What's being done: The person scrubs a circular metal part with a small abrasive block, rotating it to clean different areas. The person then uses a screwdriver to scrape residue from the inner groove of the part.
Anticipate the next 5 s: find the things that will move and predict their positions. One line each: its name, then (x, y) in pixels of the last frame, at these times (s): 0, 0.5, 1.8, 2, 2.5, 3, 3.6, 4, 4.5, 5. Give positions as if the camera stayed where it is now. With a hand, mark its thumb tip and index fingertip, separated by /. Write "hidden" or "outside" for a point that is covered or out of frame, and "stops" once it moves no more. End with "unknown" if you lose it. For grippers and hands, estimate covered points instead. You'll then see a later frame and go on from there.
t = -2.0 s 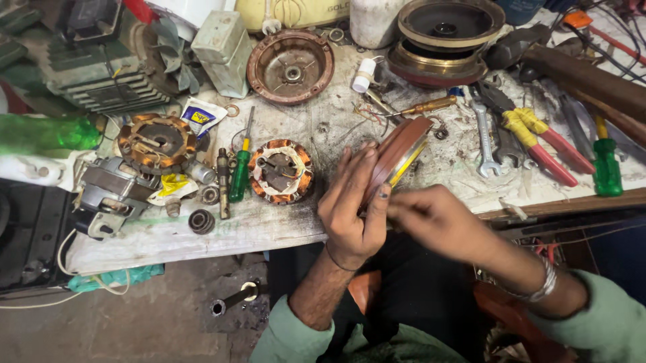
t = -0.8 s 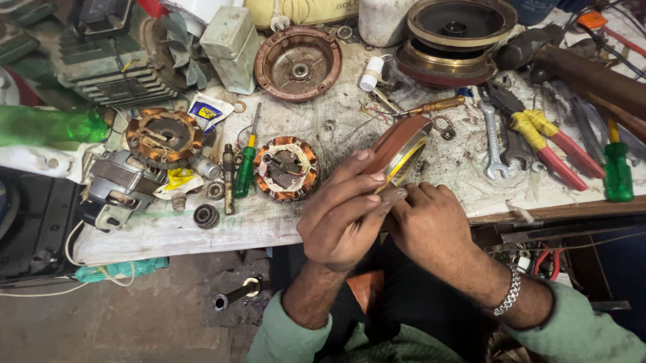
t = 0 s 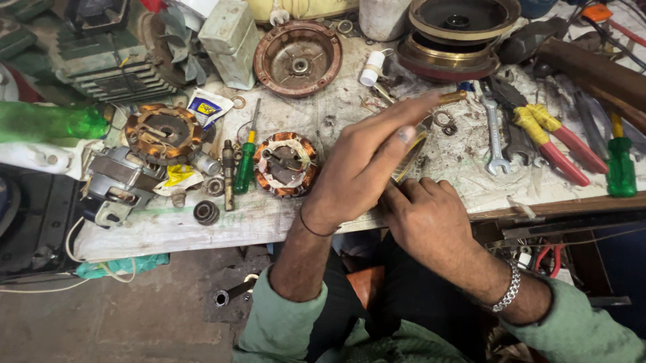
round red-brown motor housing with yellow rim: (396, 159) (397, 159) (391, 161) (391, 160) (392, 157) (394, 159) (399, 163) (403, 167) (392, 176) (405, 155)
folded gray-brown sandpaper piece: (383, 204) (397, 193) (398, 172) (394, 173) (407, 160) (409, 158) (412, 171) (409, 182) (404, 186) hidden
left hand: (409, 131)/(428, 98) (407, 122)/(427, 114) (406, 107)/(425, 106) (408, 107)/(424, 104) (424, 105)/(425, 98) (444, 87)/(437, 89) (481, 57)/(441, 108) (491, 65)/(454, 102) (468, 83)/(457, 101) (434, 149)/(433, 122)
right hand: (387, 210)/(391, 189) (404, 197)/(386, 195) (407, 196)/(401, 170) (403, 198)/(395, 173) (411, 199)/(402, 163) (410, 185)/(407, 159) (419, 187)/(415, 159) (417, 193)/(414, 175) (413, 190)/(412, 170) (397, 211)/(404, 198)

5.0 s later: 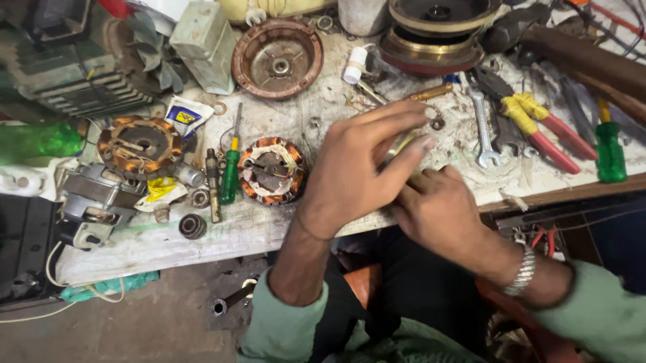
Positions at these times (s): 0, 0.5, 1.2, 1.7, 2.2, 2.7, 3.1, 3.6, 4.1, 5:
round red-brown motor housing with yellow rim: (394, 153) (386, 170) (398, 158) (394, 158) (395, 154) (393, 151) (387, 150) (395, 163) (389, 165) (374, 152)
folded gray-brown sandpaper piece: hidden hidden hidden hidden hidden hidden (400, 213) (404, 224) (385, 222) (371, 185)
left hand: (423, 146)/(420, 117) (383, 206)/(400, 167) (413, 156)/(440, 129) (408, 154)/(432, 125) (412, 147)/(430, 119) (405, 145)/(431, 119) (399, 151)/(426, 127) (404, 163)/(434, 138) (390, 173)/(426, 152) (375, 145)/(385, 90)
right hand: (390, 208)/(396, 194) (380, 224)/(379, 211) (409, 206)/(411, 192) (399, 213)/(407, 196) (399, 203)/(408, 192) (402, 197)/(404, 183) (390, 209)/(386, 197) (391, 222)/(394, 216) (380, 221)/(379, 210) (379, 211)/(368, 183)

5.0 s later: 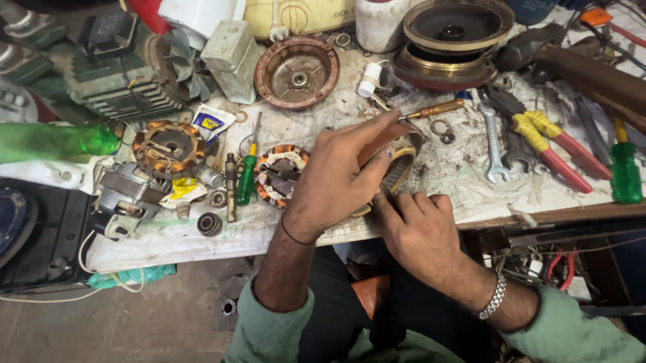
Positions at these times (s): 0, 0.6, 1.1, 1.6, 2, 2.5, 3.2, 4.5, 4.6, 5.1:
folded gray-brown sandpaper piece: (382, 196) (382, 214) (378, 210) (456, 156) (453, 156) (505, 153) (493, 162) (362, 186) (370, 194) (363, 190)
left hand: (385, 156)/(397, 104) (395, 161)/(410, 125) (395, 156)/(408, 121) (371, 154)/(380, 117) (360, 154)/(371, 117) (367, 156)/(379, 120) (372, 135)/(386, 113) (360, 120)/(387, 112) (358, 120)/(386, 112) (354, 126)/(380, 116)
right hand: (389, 222)/(379, 194) (380, 214)/(382, 209) (384, 216)/(382, 203) (455, 178)/(459, 150) (448, 171)/(458, 152) (508, 161)/(502, 151) (486, 170)/(492, 157) (370, 213)/(358, 190) (370, 210)/(358, 191) (371, 214)/(358, 197)

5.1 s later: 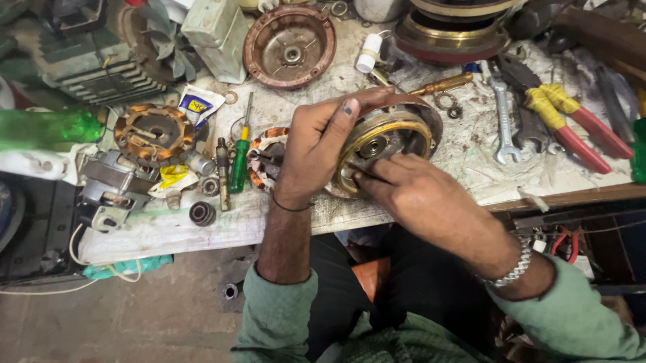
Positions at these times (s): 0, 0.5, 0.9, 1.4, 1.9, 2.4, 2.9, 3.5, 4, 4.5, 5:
folded gray-brown sandpaper piece: (363, 173) (363, 172) (360, 173) (438, 158) (467, 132) (482, 156) (494, 149) (475, 145) (474, 157) (463, 150) (461, 150)
left hand: (353, 105)/(381, 93) (355, 105)/(384, 99) (361, 108)/(387, 99) (367, 111)/(382, 98) (379, 111)/(390, 91) (382, 116)/(390, 95) (387, 117)/(393, 96) (380, 114)/(393, 97) (377, 119)/(398, 103) (381, 121)/(396, 104) (383, 118)/(396, 98)
right hand: (371, 198)/(358, 180) (380, 196)/(363, 179) (380, 199)/(361, 182) (455, 161)/(434, 155) (475, 151)/(472, 133) (476, 172)/(475, 158) (524, 136)/(499, 157) (475, 158)/(472, 137) (474, 160)/(470, 142) (504, 142)/(465, 157) (491, 145)/(446, 144)

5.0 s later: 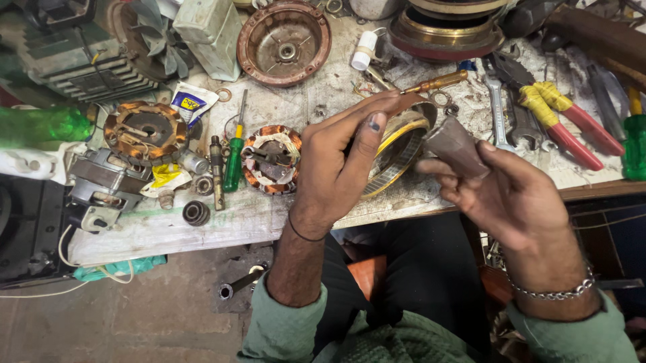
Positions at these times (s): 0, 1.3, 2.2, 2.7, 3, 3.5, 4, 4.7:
round red-brown motor housing with yellow rim: (392, 147) (393, 146) (400, 143) (405, 143) (408, 141) (408, 142) (412, 139) (407, 143)
folded gray-brown sandpaper piece: (456, 147) (421, 161) (410, 171) (418, 203) (400, 198) hidden hidden hidden
left hand: (379, 115)/(392, 95) (384, 118)/(394, 98) (407, 124)/(411, 98) (439, 115)/(439, 93) (422, 106)/(425, 87) (433, 118)/(437, 99) (439, 115)/(441, 98) (430, 119)/(435, 96)
right hand: (486, 143)/(441, 142) (447, 173)/(439, 156) (413, 206)/(408, 167) (406, 204)/(404, 187) (402, 202)/(395, 183) (407, 197)/(410, 172) (403, 206)/(402, 183) (399, 207)/(394, 191)

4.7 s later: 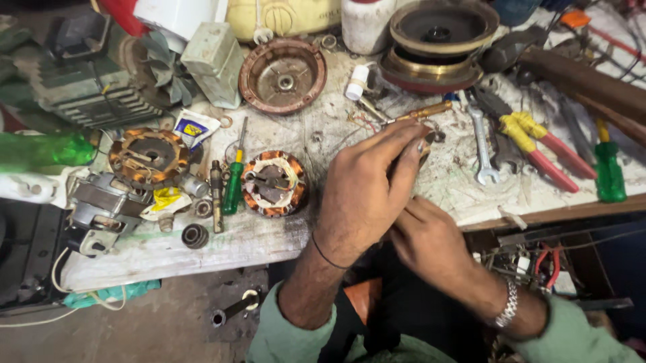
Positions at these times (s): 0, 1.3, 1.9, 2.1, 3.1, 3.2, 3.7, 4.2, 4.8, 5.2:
folded gray-brown sandpaper piece: hidden hidden hidden hidden (384, 196) (383, 197) (379, 200) (382, 208) stops
left hand: (418, 146)/(422, 125) (412, 145)/(417, 125) (406, 146)/(414, 125) (403, 139)/(410, 122) (396, 144)/(406, 122) (395, 145)/(403, 125) (389, 142)/(398, 120) (375, 165)/(389, 130) (382, 151)/(400, 124) (395, 151)/(411, 124)
right hand: (392, 228)/(387, 213) (400, 222)/(394, 205) (391, 228)/(387, 208) (390, 222)/(388, 205) (383, 209)/(384, 194) (381, 211)/(381, 192) (380, 216)/(376, 195) (382, 228)/(379, 200) (381, 235)/(378, 207) (379, 226)/(380, 204)

